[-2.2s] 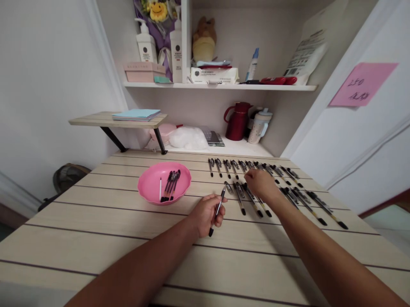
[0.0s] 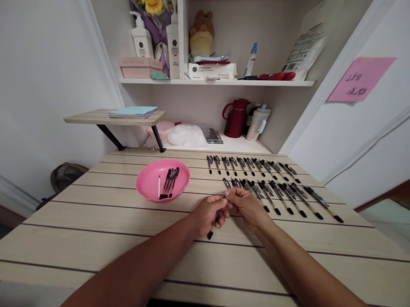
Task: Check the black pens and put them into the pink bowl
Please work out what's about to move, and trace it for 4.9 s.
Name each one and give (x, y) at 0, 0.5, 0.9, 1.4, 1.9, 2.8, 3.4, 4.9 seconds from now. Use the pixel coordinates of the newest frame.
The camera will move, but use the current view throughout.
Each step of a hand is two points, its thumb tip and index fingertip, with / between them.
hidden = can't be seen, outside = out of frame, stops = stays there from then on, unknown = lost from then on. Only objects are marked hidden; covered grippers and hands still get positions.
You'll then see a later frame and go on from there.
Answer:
black pen: (217, 218) (217, 219) (218, 217) (217, 217) (218, 218) (215, 211) (215, 209) (227, 188)
left hand: (228, 198)/(230, 207) (228, 200)/(231, 209) (226, 199)/(231, 208) (226, 198)/(230, 206) (225, 198)/(230, 206) (220, 194)/(225, 200) (219, 192)/(224, 198) (209, 184)/(213, 183)
right hand: (226, 191)/(229, 199) (229, 190)/(230, 195) (241, 182)/(242, 182) (233, 194)/(236, 198) (232, 190)/(238, 193) (225, 182)/(232, 181) (230, 180)/(236, 185) (228, 200)/(231, 206)

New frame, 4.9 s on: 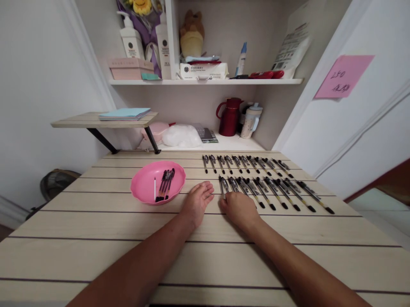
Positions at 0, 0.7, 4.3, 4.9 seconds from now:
right hand: (224, 199)/(228, 204) (224, 200)/(229, 205) (199, 222)/(200, 233) (222, 180)/(221, 189)

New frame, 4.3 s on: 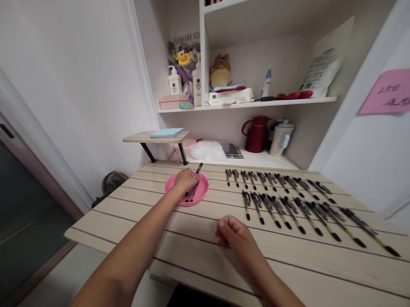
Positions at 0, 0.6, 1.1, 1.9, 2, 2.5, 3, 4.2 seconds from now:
black pen: hidden (241, 206) (240, 205) (230, 214) (230, 215) (230, 214) (230, 213) (230, 217)
right hand: (220, 219)/(220, 230) (243, 190)/(242, 198) (244, 187)/(242, 195) (248, 180)/(248, 186) (244, 181)/(245, 188) (234, 191)/(236, 190) unknown

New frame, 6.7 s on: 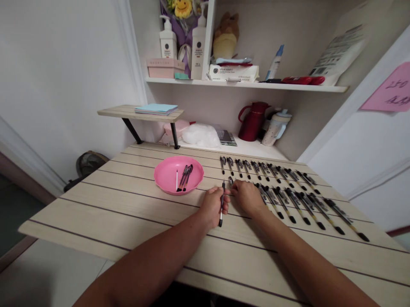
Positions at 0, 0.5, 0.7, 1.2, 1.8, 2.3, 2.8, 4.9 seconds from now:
black pen: (222, 205) (222, 204) (222, 204) (225, 196) (227, 189) (229, 189) (230, 189) (231, 192)
left hand: (224, 188)/(228, 193) (223, 188)/(228, 193) (225, 187)/(226, 191) (228, 187)/(225, 187) (231, 183)/(230, 182) (227, 184)/(227, 183) (229, 183)/(226, 183) unknown
right hand: (234, 190)/(234, 193) (239, 181)/(238, 184) (241, 181)/(240, 186) (224, 216)/(228, 226) (238, 228)/(246, 240) (239, 228)/(245, 238) stops

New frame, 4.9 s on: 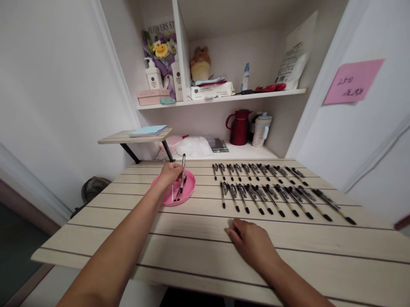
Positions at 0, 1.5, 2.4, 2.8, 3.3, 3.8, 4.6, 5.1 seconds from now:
black pen: hidden (219, 212) (217, 210) (218, 212) (219, 211) (213, 205) (209, 199) (208, 199)
clear and black pen cap: hidden (223, 193) (221, 188) (222, 190) (227, 187) (218, 169) (208, 167) (203, 166)
right hand: (230, 228)/(236, 237) (224, 186)/(218, 190) (221, 189)/(216, 191) (222, 188)/(218, 190) (230, 185)/(223, 182) (218, 169)/(221, 175) (207, 170)/(208, 169) (210, 171)/(211, 180)

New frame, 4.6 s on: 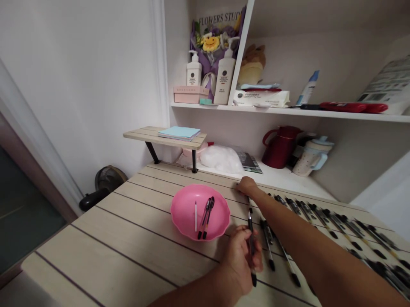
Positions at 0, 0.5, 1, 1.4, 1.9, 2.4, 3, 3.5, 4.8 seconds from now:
black pen: (252, 246) (252, 248) (258, 259) (258, 256) (255, 254) (254, 252) (254, 251) (254, 253) (249, 234)
clear and black pen cap: (248, 194) (239, 189) stops
left hand: (248, 232)/(253, 233) (254, 231)/(255, 235) (267, 244)/(258, 243) (260, 234)/(264, 242) (258, 233)/(259, 240) (257, 233)/(259, 240) (256, 236)/(260, 240) (254, 234)/(259, 240) (238, 220)/(248, 224)
right hand: (237, 190)/(239, 190) (254, 201)/(252, 213) (262, 223)/(261, 233) (260, 220)/(256, 231) (254, 216)/(250, 223) (254, 217)/(251, 224) (247, 194)/(251, 196) (243, 196)/(242, 196) (250, 242)/(257, 251)

